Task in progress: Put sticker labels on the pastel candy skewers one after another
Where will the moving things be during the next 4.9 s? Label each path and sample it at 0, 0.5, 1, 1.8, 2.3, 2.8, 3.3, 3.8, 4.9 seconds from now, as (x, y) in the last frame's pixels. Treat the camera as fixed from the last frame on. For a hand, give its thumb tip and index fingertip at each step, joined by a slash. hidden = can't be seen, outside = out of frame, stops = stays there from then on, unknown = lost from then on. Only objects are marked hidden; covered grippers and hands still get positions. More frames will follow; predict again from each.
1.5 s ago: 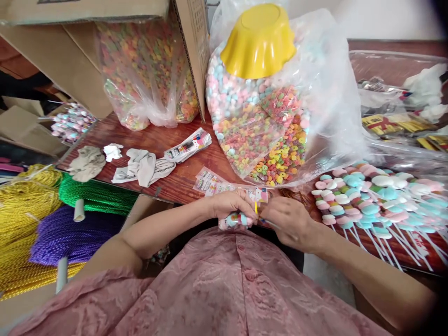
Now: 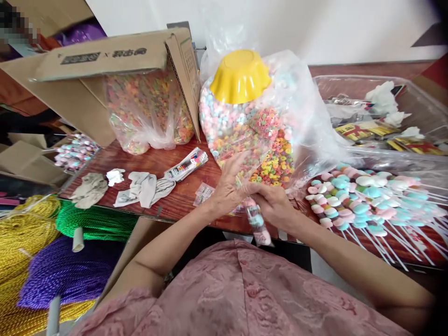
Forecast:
pastel marshmallow skewer: hidden hidden hidden hidden hidden (299, 209) (283, 211) (271, 210) (270, 215)
clear printed plastic sleeve: (205, 194) (205, 194) (205, 194) (227, 198) (224, 201) (230, 202) stops
left hand: (254, 182)/(251, 158) (223, 213)/(230, 209) (213, 225)/(217, 222) (242, 202)/(244, 203) (234, 207)/(235, 210) (233, 203)/(232, 207) (226, 205)/(227, 210) (229, 203)/(226, 205) (231, 205)/(225, 207)
right hand: (249, 200)/(248, 206) (225, 210)/(229, 214) (238, 215)/(232, 217) (378, 195)/(382, 203) unknown

